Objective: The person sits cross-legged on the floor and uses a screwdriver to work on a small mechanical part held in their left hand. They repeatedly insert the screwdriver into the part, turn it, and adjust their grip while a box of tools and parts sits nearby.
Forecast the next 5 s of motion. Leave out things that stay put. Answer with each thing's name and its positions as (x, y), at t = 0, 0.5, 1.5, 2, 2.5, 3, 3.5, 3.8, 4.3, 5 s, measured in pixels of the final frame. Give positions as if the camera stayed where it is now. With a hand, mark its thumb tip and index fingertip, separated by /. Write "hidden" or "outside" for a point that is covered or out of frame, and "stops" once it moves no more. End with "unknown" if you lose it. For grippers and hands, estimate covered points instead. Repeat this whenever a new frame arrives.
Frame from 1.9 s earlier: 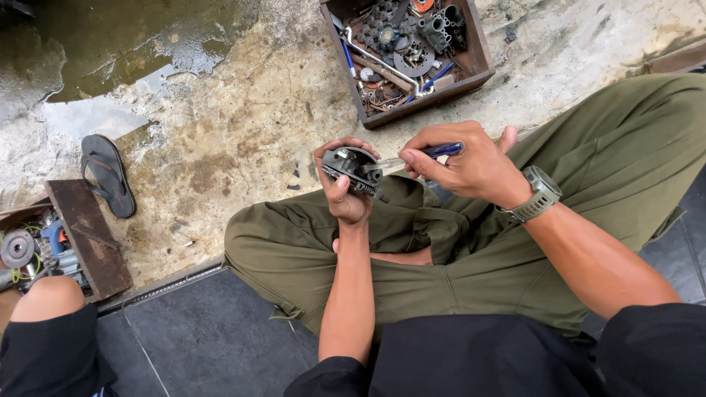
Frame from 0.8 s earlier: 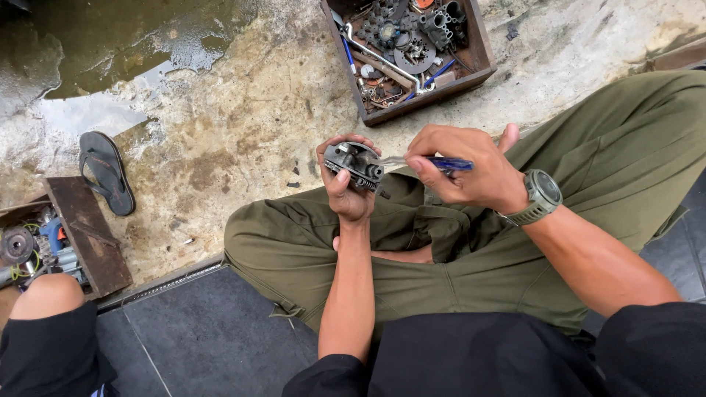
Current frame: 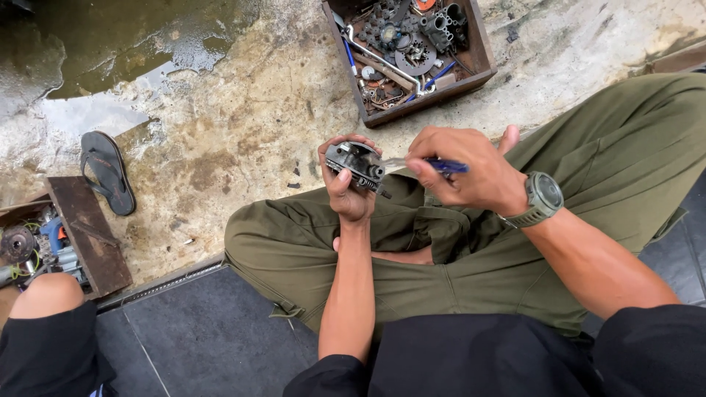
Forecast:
blue and clear handled toothbrush: (422, 164) (422, 151) (435, 132) (443, 132) (425, 141) (430, 145) (434, 136) (436, 143) (419, 153) (423, 142)
left hand: (345, 168)/(339, 136) (345, 163)/(344, 132) (356, 154)/(354, 131) (348, 154)/(351, 132) (347, 154)/(350, 132) (348, 154)/(349, 133) (351, 156)/(346, 134) (355, 157)/(346, 135) (356, 155)/(346, 134) (346, 154)/(344, 134)
right hand: (413, 163)/(413, 165) (418, 157)/(418, 147) (431, 131)/(432, 129) (443, 123)/(439, 127) (422, 135)/(423, 142) (423, 144)/(425, 149) (432, 130)/(432, 135) (433, 139)/(434, 142) (411, 155)/(417, 151) (414, 134)/(423, 141)

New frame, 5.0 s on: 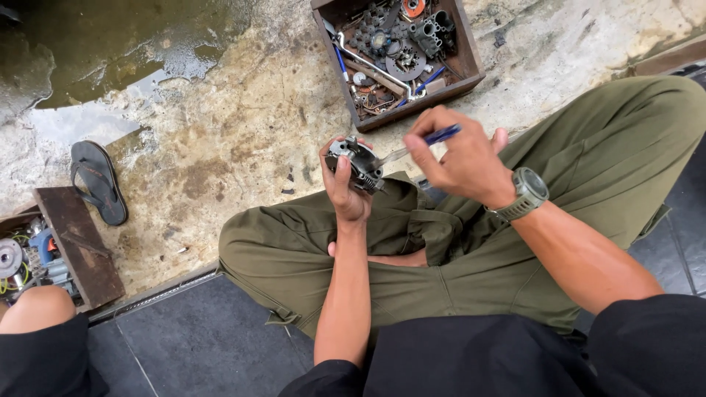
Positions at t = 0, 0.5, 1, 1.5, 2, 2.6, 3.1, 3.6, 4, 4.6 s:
small grey metal mechanical part: (355, 165) (359, 164) (362, 158) (366, 157) (367, 155) (370, 153) stops
blue and clear handled toothbrush: (417, 144) (419, 144) (432, 132) (439, 126) (440, 126) (436, 129) (437, 128) (440, 130) (430, 143) (439, 137)
left hand: (340, 157)/(338, 137) (353, 170)/(340, 137) (350, 160)/(341, 125) (348, 160)/(340, 133) (344, 158)/(340, 133) (350, 153)/(346, 131) stops
right hand: (408, 136)/(417, 143) (414, 137)/(426, 138) (426, 119)/(432, 120) (438, 112)/(443, 115) (441, 109)/(447, 114) (428, 117)/(432, 116) (432, 114)/(440, 111) (435, 116)/(441, 114) (419, 136)/(426, 132) (435, 123)/(437, 122)

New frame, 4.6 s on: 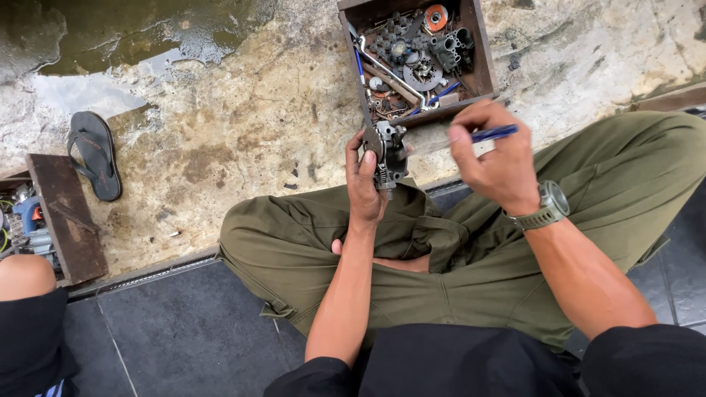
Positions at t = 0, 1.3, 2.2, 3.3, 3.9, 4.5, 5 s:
blue and clear handled toothbrush: (459, 141) (453, 144) (448, 149) (442, 153) (446, 152) stops
right hand: (456, 127)/(458, 126) (445, 131)/(448, 129) (441, 140)/(446, 134) (434, 145)/(440, 143) (436, 143)/(447, 141) (445, 141)/(452, 144) (442, 147)/(452, 147)

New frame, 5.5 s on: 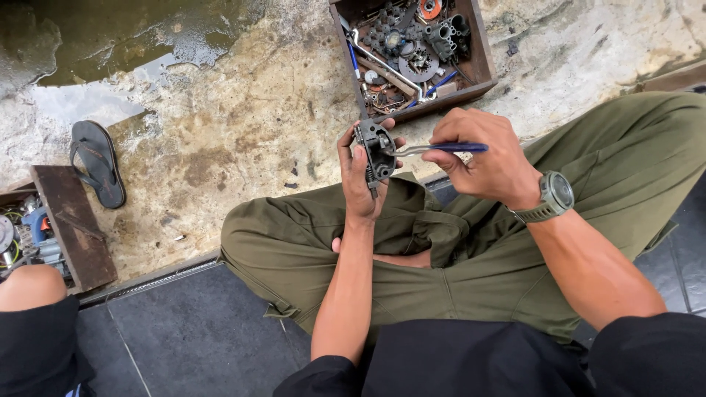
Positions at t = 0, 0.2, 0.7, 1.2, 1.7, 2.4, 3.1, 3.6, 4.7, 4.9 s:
small grey metal mechanical part: (376, 152) (377, 152) (379, 154) (379, 155) (379, 153) (379, 153) (385, 157) (389, 161) (397, 166) (399, 166)
blue and clear handled toothbrush: (438, 148) (433, 148) (428, 153) (430, 151) (435, 155) (457, 139) (462, 123) (458, 135) (464, 132) (449, 143)
left hand: (356, 149)/(355, 121) (356, 149)/(357, 122) (359, 151)/(359, 119) (346, 153)/(360, 128) (356, 148)/(359, 125) (355, 146)/(358, 124) (365, 153)/(365, 121) (364, 154)/(373, 122) (379, 157)/(390, 126) (384, 156)/(394, 126)
right hand: (425, 149)/(434, 143) (423, 151)/(429, 144) (419, 158)/(425, 145) (418, 158)/(426, 144) (425, 160)/(427, 149) (450, 134)/(447, 132) (461, 114)/(461, 116) (457, 126)/(458, 129) (460, 135)/(455, 125) (437, 152)/(442, 137)

